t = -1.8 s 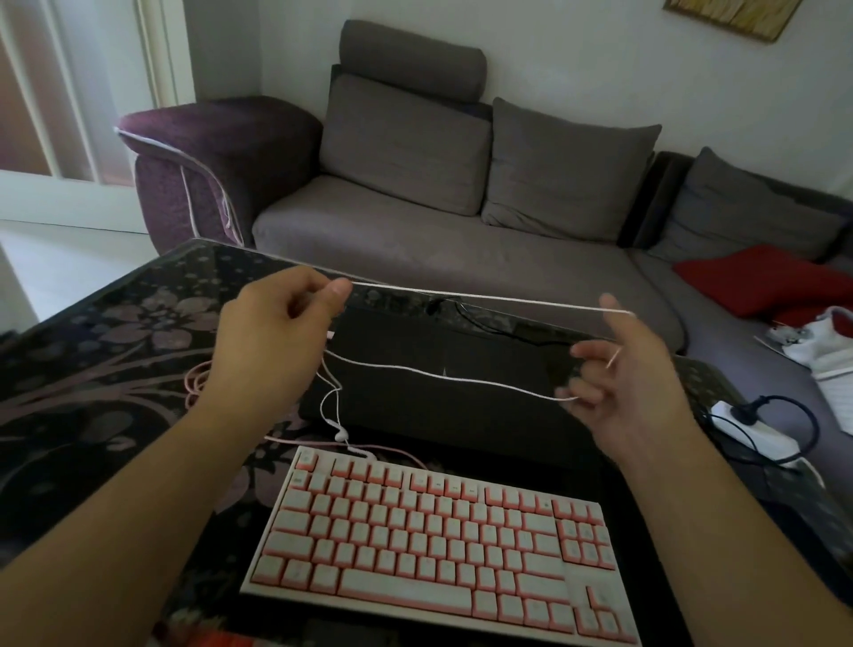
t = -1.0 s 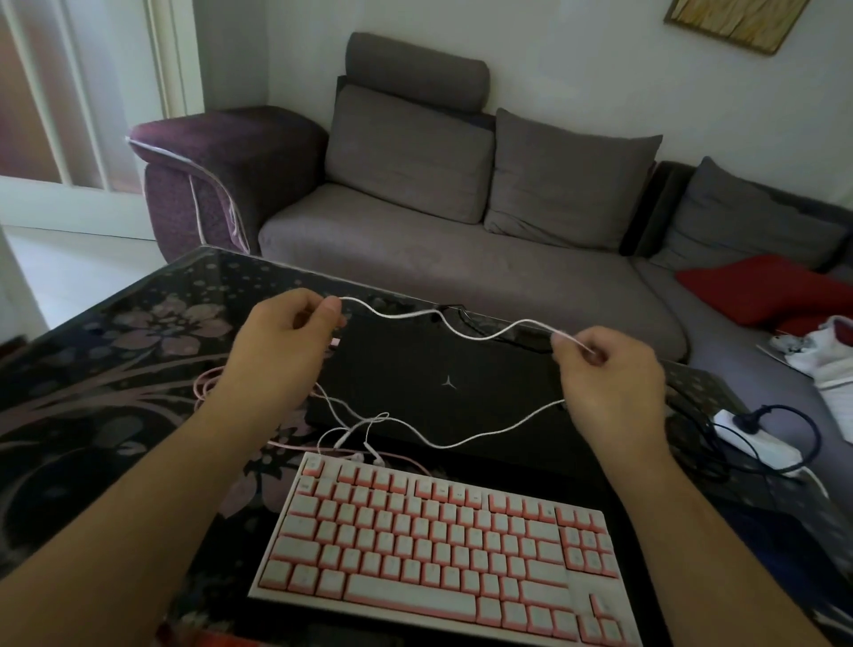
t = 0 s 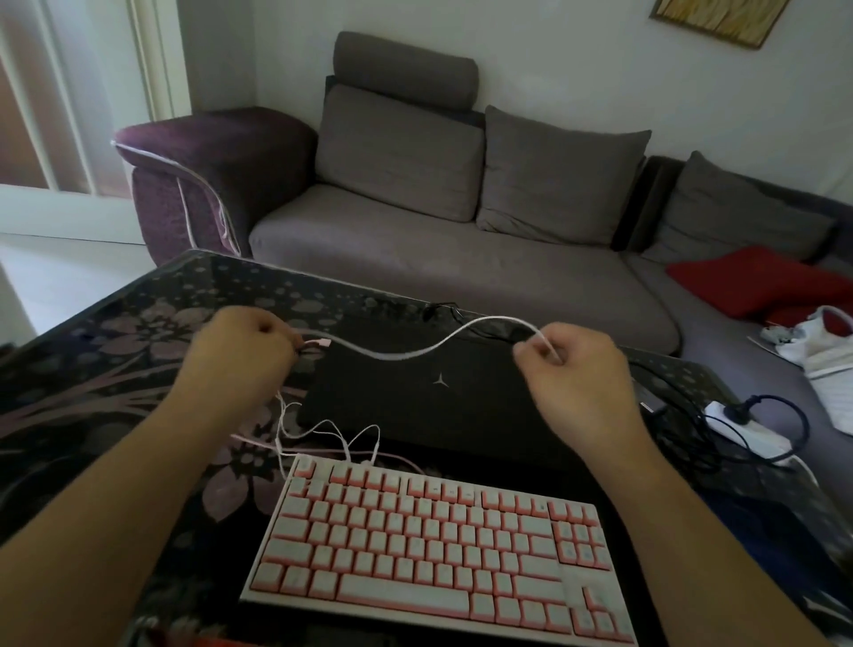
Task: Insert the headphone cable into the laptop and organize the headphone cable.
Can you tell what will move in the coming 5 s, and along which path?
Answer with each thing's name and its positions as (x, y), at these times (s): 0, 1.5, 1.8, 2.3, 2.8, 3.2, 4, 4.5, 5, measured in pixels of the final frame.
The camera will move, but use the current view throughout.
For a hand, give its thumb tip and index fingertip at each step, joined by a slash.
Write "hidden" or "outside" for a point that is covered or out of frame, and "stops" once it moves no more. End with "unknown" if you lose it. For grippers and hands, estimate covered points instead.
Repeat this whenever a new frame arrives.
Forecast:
white wired earphones: (400, 355) (278, 440) (345, 422) (429, 325) (490, 441) (480, 420) (246, 512) (269, 526) (341, 449)
left hand: (293, 336)/(311, 335) (305, 349)/(309, 373) (357, 360)/(348, 384) (307, 307)/(294, 306) (437, 355)/(431, 375) (436, 372)/(452, 397) (298, 345)/(301, 376) (303, 345)/(307, 346) (301, 350)/(309, 334)
right hand: (514, 344)/(509, 363) (329, 469)/(303, 443) (365, 371)/(348, 345) (526, 345)/(521, 375) (624, 422)/(631, 442) (519, 430)/(508, 356) (289, 368)/(275, 362) (320, 356)/(304, 338) (367, 362)/(347, 349)

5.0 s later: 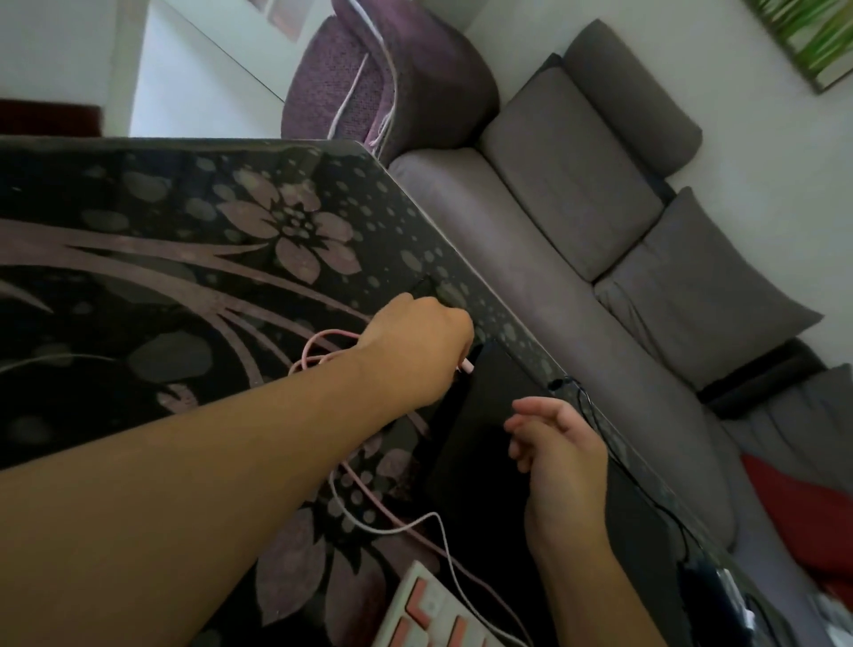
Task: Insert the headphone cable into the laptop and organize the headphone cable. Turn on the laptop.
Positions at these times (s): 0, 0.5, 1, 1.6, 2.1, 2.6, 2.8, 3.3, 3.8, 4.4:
white wired earphones: (420, 520) (423, 514) (420, 511) (424, 512) outside stops
black laptop: (533, 507) (533, 507) (533, 507) (533, 507) (533, 507) (533, 507) (533, 507) (533, 507) (556, 491) (530, 485)
left hand: (446, 364)/(461, 347) (448, 361)/(453, 349) (447, 364)/(457, 355) (457, 374)/(469, 355) (464, 404)/(484, 363) (517, 528)/(513, 427) (539, 612)/(533, 472) (544, 618)/(569, 534) outside/(642, 642) outside
right hand: (519, 438)/(509, 407) (518, 437)/(509, 403) (516, 437)/(509, 402) (512, 433)/(506, 403) (507, 425)/(518, 391) outside/(649, 610) outside outside/(693, 634) outside/(651, 604) (787, 642)/(785, 611)

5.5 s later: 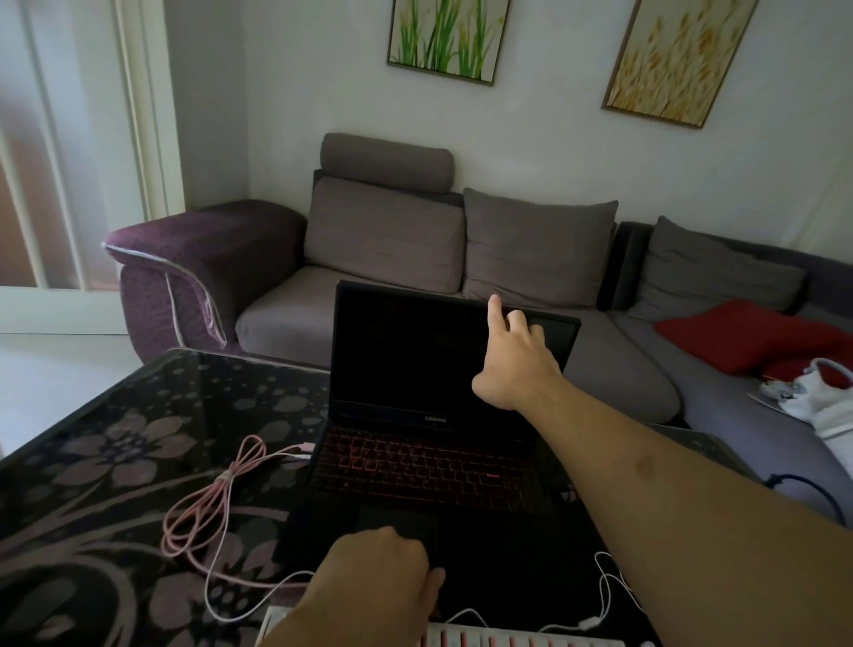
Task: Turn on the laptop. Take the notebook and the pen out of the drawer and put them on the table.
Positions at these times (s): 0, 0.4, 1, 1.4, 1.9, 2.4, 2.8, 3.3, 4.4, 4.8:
black laptop: (433, 434) (433, 430) (424, 408) stops
left hand: (446, 564)/(408, 585) (452, 567)/(413, 586) (504, 532)/(493, 549) outside outside outside outside outside outside outside
right hand: (483, 380)/(498, 292) (491, 366)/(498, 289) (540, 429)/(517, 336) outside outside outside outside outside outside outside

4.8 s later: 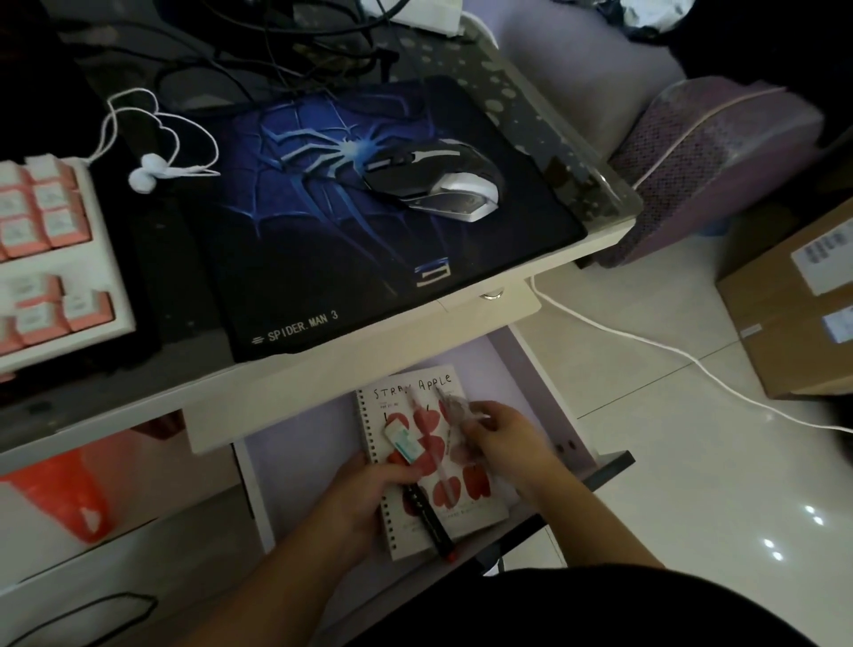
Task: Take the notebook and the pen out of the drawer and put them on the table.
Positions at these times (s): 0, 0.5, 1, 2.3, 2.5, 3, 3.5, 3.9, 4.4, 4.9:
drawer with black front: (420, 474) (420, 474) (420, 474) (420, 474) (420, 474) (420, 474) (412, 437) (395, 391) (397, 375) (390, 380)
apple-print spiral notebook: (432, 460) (451, 461) (521, 506) (288, 211) stops
black marker with red cap: (426, 514) (438, 509) (510, 574) (264, 269) (261, 265) (253, 255) (253, 255) (253, 255) (253, 255) (271, 269)
small white and teal eraser: (404, 442) (416, 426) (490, 451) (219, 145) (224, 151) (235, 165) stops
translucent pink pen: (424, 434) (447, 430) (526, 450) (270, 147) hidden hidden hidden (283, 171) (283, 171) hidden
clear gel pen with black ink: (449, 420) (468, 407) (554, 450) (342, 166) hidden hidden hidden hidden hidden hidden
clear plastic ruler set: (462, 434) (489, 432) (597, 495) (335, 170) (333, 181) stops
left hand: (425, 484)/(426, 453) (449, 457)/(440, 446) (538, 516)/(526, 487) (195, 120)/(192, 167) (244, 146)/(229, 97) (451, 494)/(461, 495) (444, 567)/(433, 570) (365, 470)/(382, 432) (361, 431)/(366, 414) (236, 248)/(245, 258)
right hand: (459, 411)/(461, 417) (474, 400)/(493, 437) (572, 470)/(578, 482) (371, 152)/(361, 170) (403, 134)/(366, 120) (509, 455)/(490, 468) (497, 539)/(478, 526) (437, 421)/(420, 381) (422, 431)/(411, 406) (373, 313)/(340, 339)

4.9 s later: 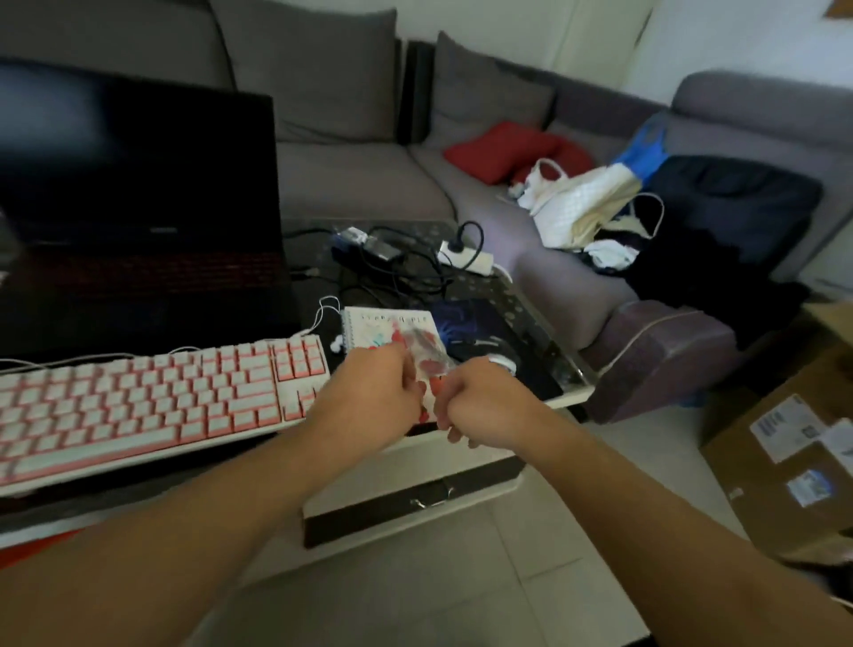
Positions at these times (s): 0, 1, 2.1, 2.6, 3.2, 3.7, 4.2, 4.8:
apple-print spiral notebook: (393, 354) (396, 359) (331, 287) outside outside outside outside outside
black marker with red cap: (404, 390) (413, 404) (309, 297) outside outside outside outside outside
small white and teal eraser: (383, 338) (385, 337) (302, 246) outside outside outside outside outside
translucent pink pen: hidden hidden (327, 248) outside outside outside outside outside
clear gel pen with black ink: hidden hidden (376, 251) outside outside outside outside outside
clear plastic ruler set: (426, 354) (418, 337) (354, 266) outside outside outside outside outside
left hand: (411, 379)/(415, 383) (395, 359)/(356, 346) (329, 271)/(327, 274) outside outside outside outside outside
right hand: (457, 412)/(440, 424) (422, 368)/(449, 341) (355, 259)/(368, 271) outside outside outside outside outside

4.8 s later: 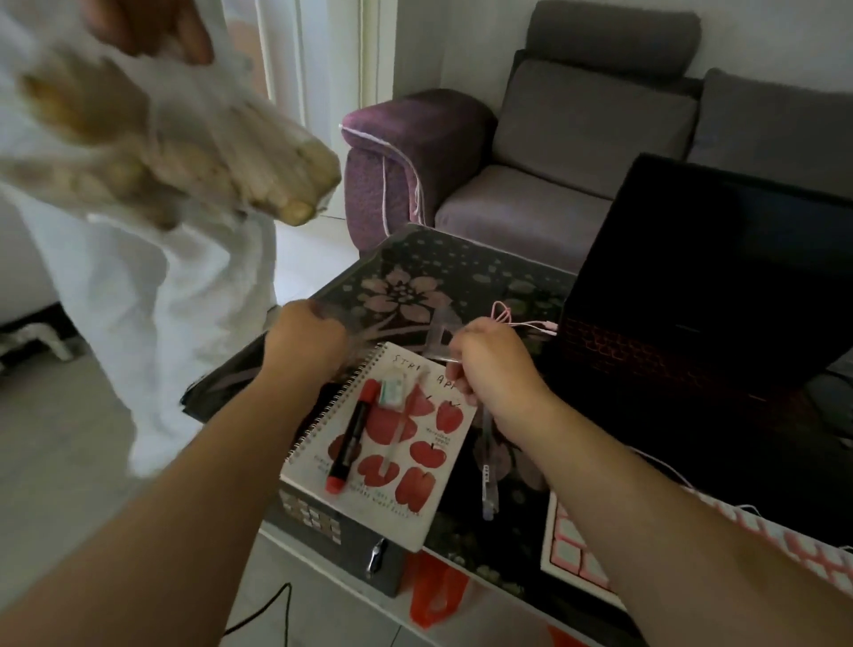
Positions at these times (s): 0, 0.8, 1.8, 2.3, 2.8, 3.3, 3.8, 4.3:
black marker with red cap: (353, 435) (353, 435) (361, 437) (360, 413) (407, 317) (426, 309) (433, 353) (440, 359)
clear gel pen with black ink: (488, 467) (488, 467) (418, 423) (421, 432) (425, 427) (425, 427) (425, 427) (428, 421)
clear plastic ruler set: (433, 334) (381, 310) (386, 315) stops
left hand: (329, 337)/(344, 332) (329, 343)/(337, 333) (411, 389)/(402, 358) (392, 366)/(385, 352) (383, 311)/(382, 315) (371, 330)/(378, 328) (383, 336)/(393, 340) (418, 382)/(416, 363)
right hand: (459, 349)/(444, 349) (413, 319)/(418, 294) (416, 409)/(422, 403) (432, 409)/(430, 401) (399, 319)/(393, 316) (418, 315)/(419, 310) (454, 346)/(436, 346) (427, 422)/(445, 401)

